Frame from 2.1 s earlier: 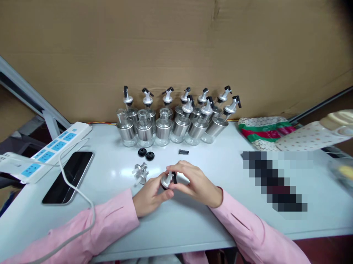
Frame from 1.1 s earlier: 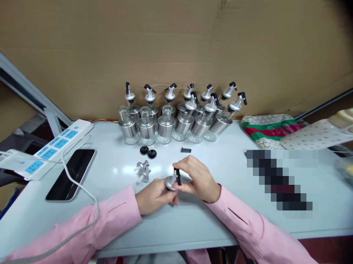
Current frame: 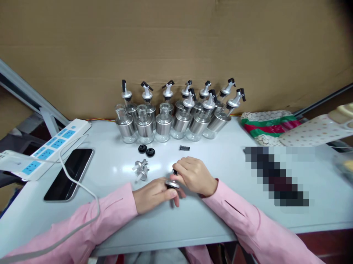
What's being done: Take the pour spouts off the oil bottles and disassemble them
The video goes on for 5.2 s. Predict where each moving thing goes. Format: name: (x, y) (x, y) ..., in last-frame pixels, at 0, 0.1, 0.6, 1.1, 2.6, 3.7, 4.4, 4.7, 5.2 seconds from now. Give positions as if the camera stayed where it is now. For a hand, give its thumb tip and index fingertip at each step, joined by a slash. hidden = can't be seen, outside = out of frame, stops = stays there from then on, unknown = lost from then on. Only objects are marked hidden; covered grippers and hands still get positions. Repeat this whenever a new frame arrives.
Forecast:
silver pour spout body: (173, 183) (173, 182) (172, 182) (167, 180) (173, 204) (172, 195) (171, 193) (171, 187) (172, 188)
black spout lever: (175, 172) (174, 171) (175, 171) (174, 177) (179, 179) (186, 154) (184, 150) stops
small black spout tip: hidden hidden hidden hidden (176, 198) (170, 182) (170, 177) (171, 173) (172, 173)
black round spout stopper: (172, 187) (171, 186) (171, 186) hidden hidden hidden hidden (174, 196) (175, 196)
left hand: (180, 190)/(178, 210) (180, 190)/(179, 209) (179, 190)/(176, 209) (177, 196)/(167, 195) (177, 204)/(174, 203) (184, 212)/(175, 200) (181, 207)/(171, 201) (177, 198)/(175, 195) (178, 200)/(175, 196)
right hand: (171, 179)/(177, 174) (170, 177)/(177, 174) (172, 176)/(177, 175) (168, 186)/(174, 174) (186, 175)/(180, 184) (191, 153)/(190, 155) (189, 149)/(186, 148) (181, 162)/(174, 164) (175, 174)/(173, 179)

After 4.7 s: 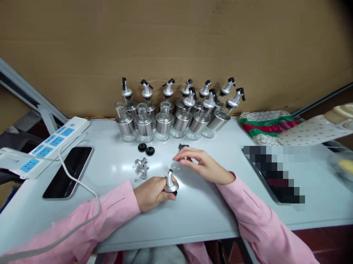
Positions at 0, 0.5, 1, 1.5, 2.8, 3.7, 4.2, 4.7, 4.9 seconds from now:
small black spout tip: (171, 171) (171, 171) (182, 160) (190, 151) (189, 158) stops
left hand: (176, 195)/(175, 192) (178, 197)/(174, 194) (179, 199)/(172, 195) (181, 198)/(177, 193) (179, 201)/(178, 193) stops
right hand: (180, 160)/(174, 162) (174, 171)/(173, 176) (174, 169)/(182, 180) (190, 151)/(192, 150) (194, 159)/(186, 157) (190, 165)/(185, 161) (191, 160)/(186, 162) (189, 163)/(185, 163) (189, 164)/(185, 162)

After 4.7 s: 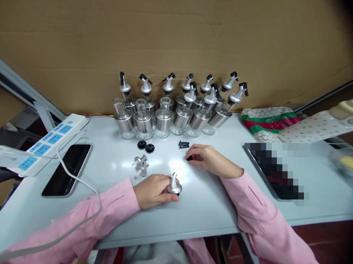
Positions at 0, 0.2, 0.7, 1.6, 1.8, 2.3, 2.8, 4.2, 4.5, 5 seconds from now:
silver pour spout body: (174, 186) (175, 186) (174, 185) (172, 174) (173, 169) (171, 169) (175, 170) (158, 155) (164, 151) (158, 152)
black round spout stopper: (177, 194) (177, 194) (177, 193) (167, 178) (167, 176) (166, 171) (170, 171) (157, 152) (141, 142) (132, 147)
left hand: (180, 200)/(177, 191) (179, 199)/(177, 191) (180, 199)/(177, 192) (176, 186)/(171, 181) (176, 178)/(173, 179) (168, 166)/(167, 182) (171, 167)/(172, 180) (152, 148)/(151, 158) (138, 133)/(134, 151) (127, 146)/(129, 145)
right hand: (190, 161)/(185, 161) (189, 161)/(185, 160) (190, 160)/(186, 160) (176, 174)/(172, 169) (179, 167)/(170, 159) (178, 168)/(173, 163) (179, 167)/(184, 173) (165, 149)/(166, 164) (174, 150)/(167, 148) (165, 153)/(162, 151)

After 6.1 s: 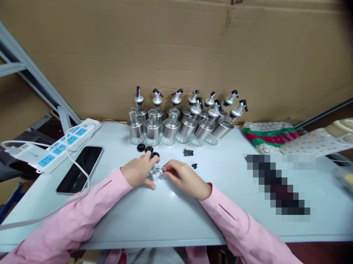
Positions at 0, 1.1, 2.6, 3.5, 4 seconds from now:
silver pour spout body: (159, 173) (140, 170) stops
glass oil bottle with steel sleeve: (187, 128) (187, 128) (186, 166) (180, 195) (182, 193)
silver pour spout body: (196, 109) (196, 109) (208, 136) (184, 162) (188, 153)
black spout lever: (200, 103) (200, 103) (216, 123) (185, 151) (188, 141)
silver pour spout body: (151, 175) (127, 169) stops
left hand: (153, 188)/(156, 165) (189, 239)/(185, 229) (182, 197)/(168, 177) (191, 215)/(189, 187) (193, 217)/(190, 184)
right hand: (167, 173)/(164, 174) (168, 148)/(166, 136) (209, 136)/(203, 131) (187, 170)/(179, 153) (200, 149)/(181, 153)

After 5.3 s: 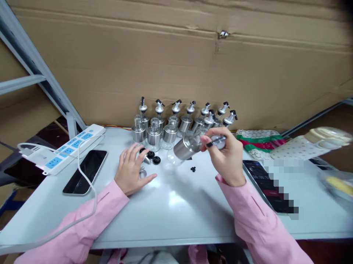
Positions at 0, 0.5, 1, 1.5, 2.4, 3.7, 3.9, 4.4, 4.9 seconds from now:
glass oil bottle with steel sleeve: (184, 150) (185, 136) stops
silver pour spout body: (215, 142) (197, 126) (192, 157) (178, 181) (170, 172) (169, 180) (172, 184) (170, 189) (169, 191)
black spout lever: (217, 141) (195, 124) (197, 162) (182, 177) (176, 165) (174, 178) (175, 179) (177, 182) (175, 182)
left hand: (154, 172)/(149, 151) (151, 171)/(151, 163) (159, 180)/(162, 169) (173, 187)/(173, 179) (168, 176)/(169, 189) (174, 180)/(166, 195) (175, 181)/(168, 199) (176, 196)/(171, 196) (180, 199)/(168, 196)
right hand: (202, 138)/(205, 140) (193, 125)/(192, 125) (184, 153)/(184, 151) (167, 182)/(168, 172) (175, 175)/(173, 161) (172, 183)/(169, 173) (172, 182)/(170, 174) (171, 187)/(176, 181) (171, 183)/(178, 185)

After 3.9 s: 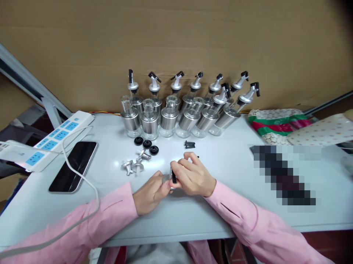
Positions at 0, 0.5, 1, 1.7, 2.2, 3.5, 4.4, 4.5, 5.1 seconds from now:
silver pour spout body: (170, 182) (168, 187) (168, 188) (168, 186) (168, 186) (183, 161) (193, 156) stops
black spout lever: (174, 176) (176, 179) (175, 178) (194, 148) (195, 148) hidden hidden hidden hidden
left hand: (174, 180)/(166, 196) (175, 201)/(170, 192) (181, 195)/(167, 191) (178, 197)/(172, 190) (178, 196)/(171, 189) (88, 158)/(74, 149) (94, 156)/(69, 155) (95, 157)/(68, 156) (98, 158)/(72, 155)
right hand: (170, 182)/(168, 169) (168, 187)/(176, 177) (169, 181)/(178, 180) (197, 143)/(196, 145) (202, 147)/(196, 145) (191, 154)/(189, 153) (198, 144)/(197, 145) stops

